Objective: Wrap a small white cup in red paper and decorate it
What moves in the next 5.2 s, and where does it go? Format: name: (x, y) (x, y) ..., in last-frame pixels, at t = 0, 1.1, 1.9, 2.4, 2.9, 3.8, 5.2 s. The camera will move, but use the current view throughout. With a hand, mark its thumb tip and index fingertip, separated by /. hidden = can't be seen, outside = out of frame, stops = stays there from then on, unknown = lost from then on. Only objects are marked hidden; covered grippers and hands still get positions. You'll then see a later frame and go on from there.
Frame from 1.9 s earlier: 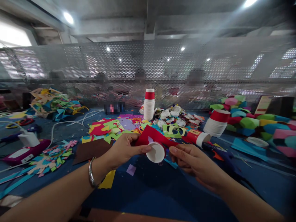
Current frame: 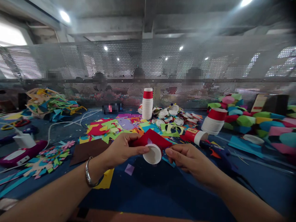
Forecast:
small white cup base: (152, 154) (152, 158) (150, 146) (149, 139) (151, 138) (157, 146) (155, 147)
red paper square: (152, 138) (152, 140) (148, 134) (146, 129) (145, 129) (152, 135) (152, 133)
small metal snips: hidden hidden (166, 144) (165, 144) (166, 142) (166, 142) (171, 141)
left hand: (150, 149)/(147, 148) (150, 152)/(145, 150) (149, 151)/(149, 147) (147, 142)/(146, 141) (153, 144)/(152, 141) (159, 152)/(159, 145) (153, 146)/(150, 143)
right hand: (166, 148)/(172, 163) (164, 151)/(171, 164) (167, 144)/(172, 157) (169, 142)/(170, 155) (169, 142)/(169, 154) (167, 145)/(173, 156) (166, 145)/(168, 150)

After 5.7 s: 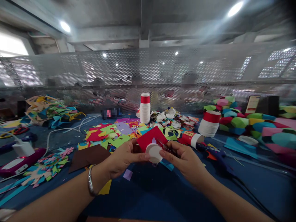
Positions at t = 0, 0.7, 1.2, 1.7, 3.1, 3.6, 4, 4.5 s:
small white cup base: (154, 153) (149, 145) (152, 151) (152, 153) (148, 151) (152, 156) (152, 156) (148, 153)
red paper square: (152, 138) (150, 132) (158, 139) (158, 140) (157, 141) (159, 144) stops
small metal snips: (169, 149) (165, 144) hidden hidden hidden hidden hidden hidden
left hand: (153, 156)/(152, 145) (146, 148)/(144, 145) (147, 152)/(147, 147) (147, 151)/(149, 148) (144, 152)/(144, 148) (148, 156)/(149, 152) (148, 156)/(148, 152) (147, 150)/(140, 143)
right hand: (161, 151)/(164, 155) (164, 144)/(162, 156) (164, 148)/(162, 157) (163, 150)/(164, 159) (163, 149)/(166, 164) (162, 150)/(164, 162) (162, 150)/(166, 162) (163, 149)/(167, 163)

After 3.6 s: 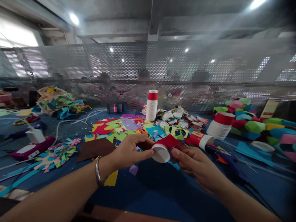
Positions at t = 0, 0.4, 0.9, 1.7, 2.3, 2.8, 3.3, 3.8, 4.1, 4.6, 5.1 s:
red paper square: (168, 142) (168, 142) (167, 143) (166, 148) (165, 150) (163, 154) (163, 154) (159, 156) (158, 156) (157, 157) (156, 158)
left hand: (157, 154)/(157, 150) (157, 154)/(156, 150) (156, 147)/(149, 140) (156, 146)/(149, 137) (158, 146)/(150, 139) (157, 153)/(154, 147) (156, 151)/(152, 147) (154, 151)/(151, 147) (154, 150)/(151, 147) (155, 152)/(151, 149) (155, 153)/(149, 151)
right hand: (172, 149)/(172, 161) (172, 149)/(174, 162) (173, 148)/(176, 162) (171, 151)/(178, 164) (171, 151)/(178, 165) (172, 150)/(178, 162) (172, 149)/(178, 162) (172, 150)/(180, 164) (171, 151)/(180, 165) stops

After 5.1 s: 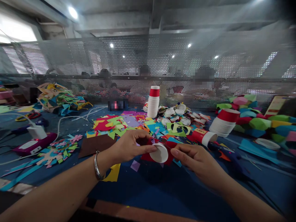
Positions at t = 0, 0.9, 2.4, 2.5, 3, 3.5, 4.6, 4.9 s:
small white cup base: (159, 153) (158, 152) (177, 138) (177, 138) (164, 154) (162, 164) (156, 144) (158, 146)
red paper square: (159, 154) (157, 155) (139, 125) (132, 121) (137, 127) stops
small metal snips: hidden hidden (187, 130) (186, 129) (170, 145) (169, 147) (175, 150) (171, 147)
left hand: (157, 149)/(151, 147) (158, 148)/(149, 147) (132, 132)/(133, 129) (130, 128)/(130, 126) (132, 128)/(130, 121) (156, 150)/(155, 145) (162, 154)/(156, 136) (164, 157)/(158, 138)
right hand: (172, 149)/(182, 163) (172, 147)/(182, 160) (184, 135)/(187, 143) (184, 136)/(188, 144) (168, 148)/(173, 158) (167, 150)/(175, 160) (167, 152)/(170, 159) (166, 152)/(169, 159)

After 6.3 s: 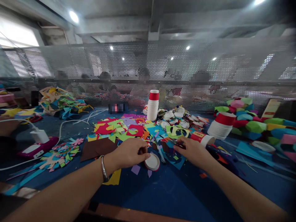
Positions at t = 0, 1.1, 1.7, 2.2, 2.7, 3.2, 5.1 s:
small white cup base: (152, 162) (149, 163) (147, 150) (150, 151) (144, 140) (148, 157) (148, 157)
left hand: (149, 155)/(145, 156) (146, 156)/(148, 156) (143, 147)/(143, 146) (146, 146)/(145, 142) (140, 135)/(139, 133) (140, 138)/(141, 137) (125, 139)/(124, 137)

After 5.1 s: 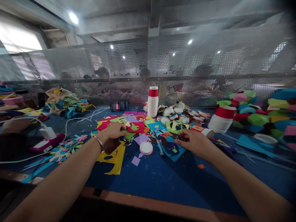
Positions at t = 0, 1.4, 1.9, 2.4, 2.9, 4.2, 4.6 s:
small metal snips: (180, 138) (177, 127) (169, 130) (169, 128) (175, 131) (166, 137) (166, 138)
green paper scrap: (129, 131) (152, 133) (157, 144) (156, 136) (148, 125) (153, 133) (154, 136)
left hand: (126, 134)/(125, 132) (144, 128)/(142, 114) (151, 135)/(148, 118) (155, 141)/(156, 138) (144, 127)/(141, 128) (150, 134)/(148, 136) (152, 138)/(150, 140)
right hand: (175, 139)/(180, 139) (173, 128)/(174, 132) (166, 136)/(169, 139) (167, 135)/(170, 138) (169, 132)/(168, 140) (165, 139)/(175, 148) (164, 140)/(175, 148)

